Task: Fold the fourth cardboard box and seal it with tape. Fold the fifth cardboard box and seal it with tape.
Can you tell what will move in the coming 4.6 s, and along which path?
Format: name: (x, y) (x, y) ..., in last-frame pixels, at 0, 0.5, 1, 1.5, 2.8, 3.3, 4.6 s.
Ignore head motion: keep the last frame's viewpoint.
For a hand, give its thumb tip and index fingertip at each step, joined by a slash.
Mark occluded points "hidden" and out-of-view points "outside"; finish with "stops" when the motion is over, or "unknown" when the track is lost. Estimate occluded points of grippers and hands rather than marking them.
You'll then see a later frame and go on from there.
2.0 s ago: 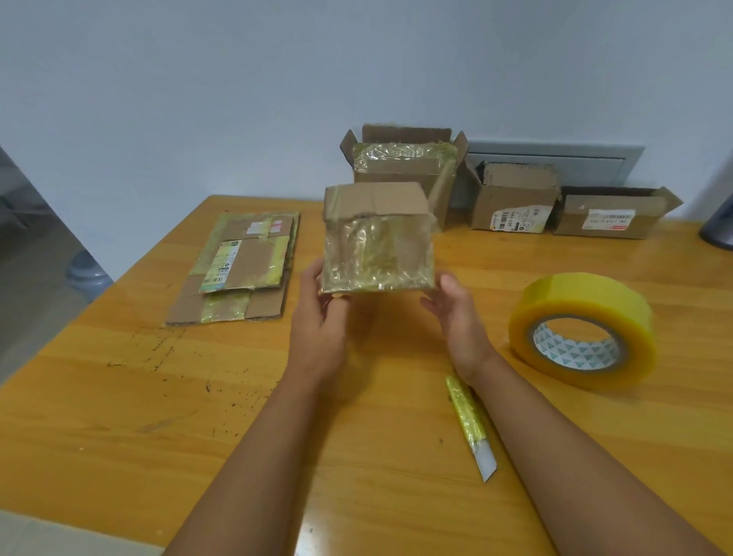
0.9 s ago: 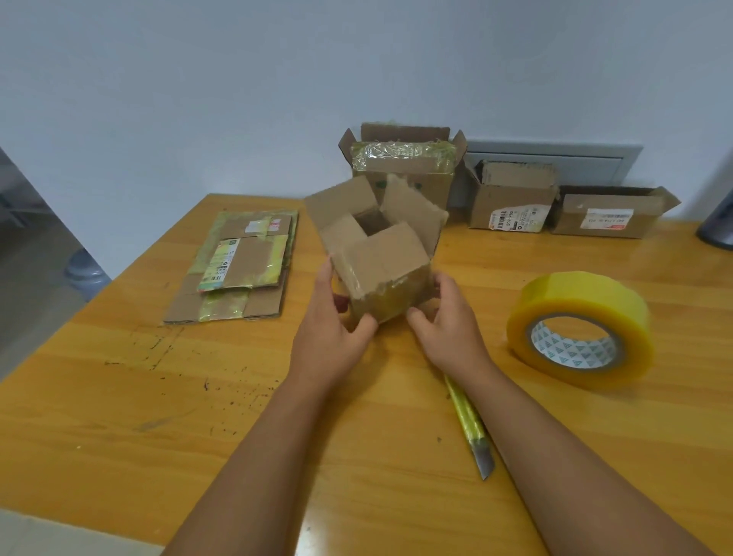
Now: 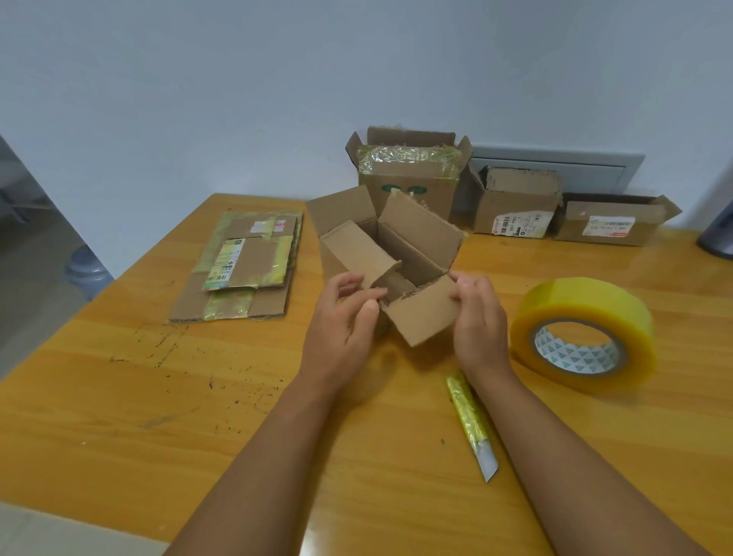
small brown cardboard box with taped bottom: (389, 264) (389, 261) (397, 119) outside outside (694, 251) (694, 251)
small cardboard box with white label and yellow tape: (250, 257) (250, 257) (250, 257) (250, 257) (250, 257) (250, 257) (242, 235)
left hand: (369, 300)/(386, 288) (372, 295)/(365, 261) (429, 183)/(404, 108) outside outside (388, 328)/(372, 288) (194, 235)/(215, 249)
right hand: (461, 280)/(448, 289) (407, 307)/(413, 280) (473, 179)/(493, 143) outside outside (483, 301)/(491, 239) (321, 337)/(335, 311)

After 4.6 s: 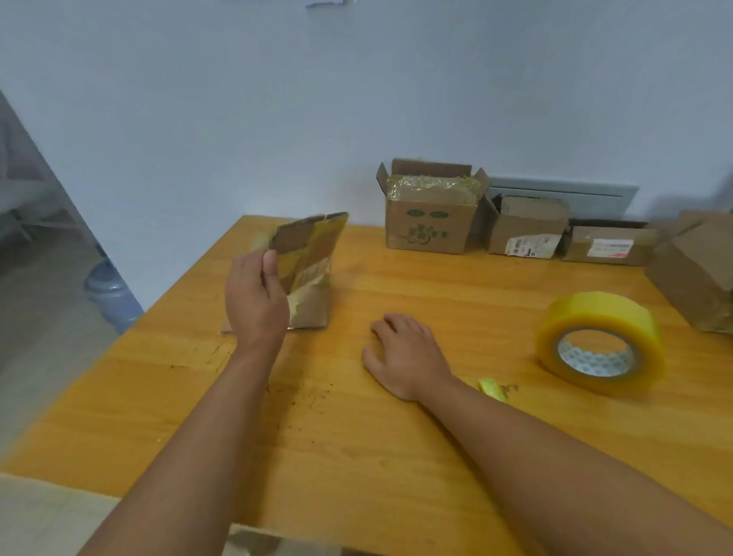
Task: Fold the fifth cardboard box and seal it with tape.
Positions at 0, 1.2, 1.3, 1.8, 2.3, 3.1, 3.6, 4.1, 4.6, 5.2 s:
small cardboard box with white label and yellow tape: (300, 254) (388, 344) (387, 345) (384, 348) (394, 341) (372, 343) (386, 328) (403, 308) (406, 316) (419, 294)
left hand: (264, 254)/(277, 266) (387, 356)/(289, 305) (389, 357)/(287, 306) (386, 352)/(291, 306) (397, 358)/(298, 302) (378, 346)/(329, 326) (354, 294)/(295, 255) (396, 315)/(374, 275) (400, 317)/(392, 282) (374, 311)/(377, 281)
right hand: (364, 346)/(372, 323) (445, 358)/(448, 351) (446, 361)/(447, 357) (439, 365)/(438, 346) (445, 365)/(463, 328) (454, 353)/(417, 343) (465, 309)/(442, 327) (407, 351)/(409, 308) (436, 343)/(421, 312) (446, 317)/(448, 326)

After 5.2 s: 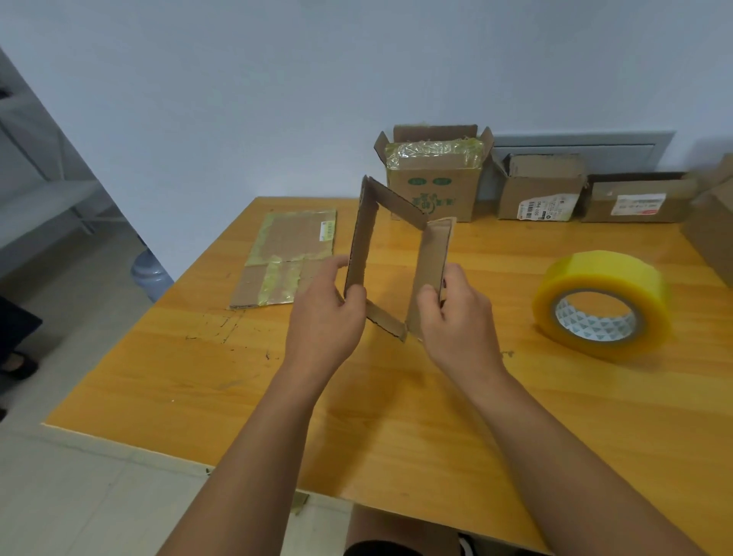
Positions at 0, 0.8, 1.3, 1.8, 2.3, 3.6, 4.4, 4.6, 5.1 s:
small cardboard box with white label and yellow tape: (397, 261) (378, 289) (359, 288) (385, 283) (390, 279) (398, 288) stops
left hand: (352, 280)/(355, 249) (377, 294)/(346, 268) (362, 313)/(340, 300) (376, 291)/(334, 278) (388, 287)/(361, 251) (370, 268)/(373, 263) (380, 279)/(380, 265) (401, 291)/(385, 269) (395, 297)/(386, 266)
right hand: (425, 283)/(426, 292) (400, 271)/(409, 237) (398, 270)/(404, 235) (430, 287)/(444, 280) (429, 298)/(426, 269) (427, 283)/(427, 241) (402, 297)/(403, 261) (405, 297)/(409, 258) (416, 299)/(420, 253)

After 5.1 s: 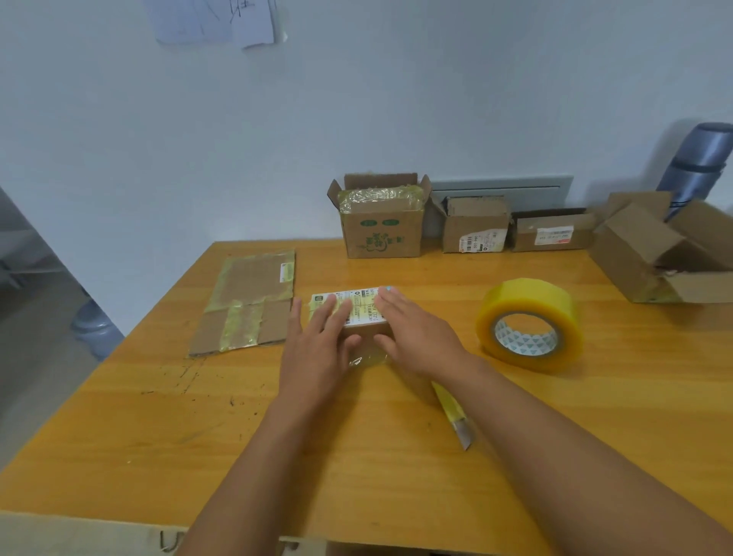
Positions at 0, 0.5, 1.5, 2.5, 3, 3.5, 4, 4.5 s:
small cardboard box with white label and yellow tape: (355, 321) (369, 305) (390, 308) (433, 316) stops
roll of yellowish packing tape: (529, 324) (526, 324) (520, 322) (466, 250) (462, 257) (459, 257) (439, 257) (450, 257)
left hand: (355, 332)/(345, 303) (362, 317)/(351, 282) (384, 314)/(376, 281) (424, 323)/(410, 289) (382, 257)/(415, 288) (409, 259)/(412, 271) (399, 277)/(394, 284) (369, 281)/(373, 282)
right hand: (374, 331)/(375, 289) (490, 289)/(510, 276) (477, 316)/(505, 287) (451, 222)/(472, 221) (463, 230)/(471, 230) (459, 232)/(468, 229) (447, 283)/(460, 260) (472, 263)/(479, 242)

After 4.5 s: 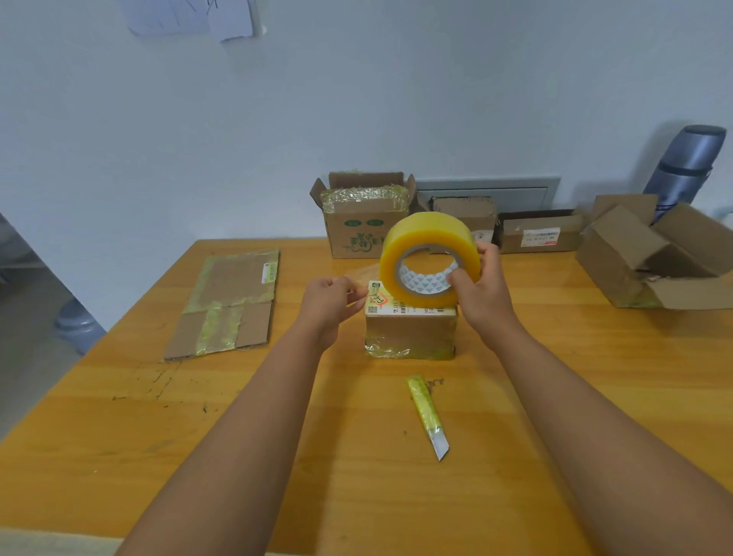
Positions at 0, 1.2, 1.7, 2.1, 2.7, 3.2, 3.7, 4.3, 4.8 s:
roll of yellowish packing tape: (429, 261) (424, 263) (420, 263) (441, 264) (469, 263) (457, 267) (490, 292) (505, 313) (502, 313)
left hand: (349, 285)/(352, 285) (358, 297)/(367, 297) (393, 312)/(373, 279) (403, 317)/(387, 282) (419, 325)/(386, 304) (430, 337)/(392, 296) (454, 336)/(416, 282) (448, 317)/(437, 279) (443, 323)/(437, 289)
right hand: (451, 268)/(459, 247) (438, 274)/(447, 250) (432, 278)/(447, 268) (442, 281)/(460, 263) (477, 280)/(492, 265) (457, 284)/(479, 276) (489, 310)/(505, 302) (522, 324)/(543, 315) (514, 329)/(545, 300)

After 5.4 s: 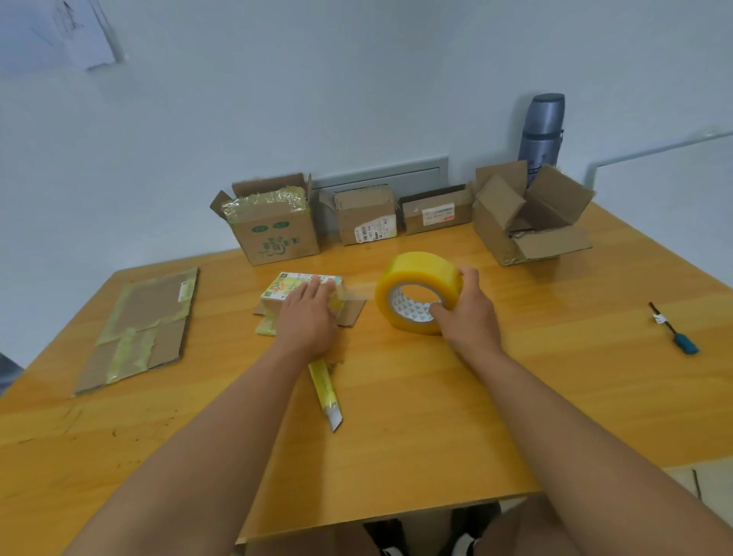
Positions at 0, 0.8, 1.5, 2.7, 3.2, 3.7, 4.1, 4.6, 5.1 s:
small cardboard box with white label and yellow tape: (305, 304) (281, 305) (278, 303) (274, 296) stops
yellow utility knife: (325, 393) (325, 393) (329, 387) (332, 277) (335, 269) (334, 270) (327, 265) (331, 275) (327, 278)
left hand: (329, 305)/(328, 277) (303, 306)/(303, 278) (310, 308)/(302, 276) (303, 307)/(297, 277) stops
right hand: (432, 303)/(455, 272) (442, 306)/(471, 281) (312, 384)/(334, 372) (329, 265)/(340, 265) (331, 260)/(341, 261) (325, 257)/(330, 251) (337, 260)/(345, 236) (331, 263)/(336, 253) (327, 263)/(335, 257)

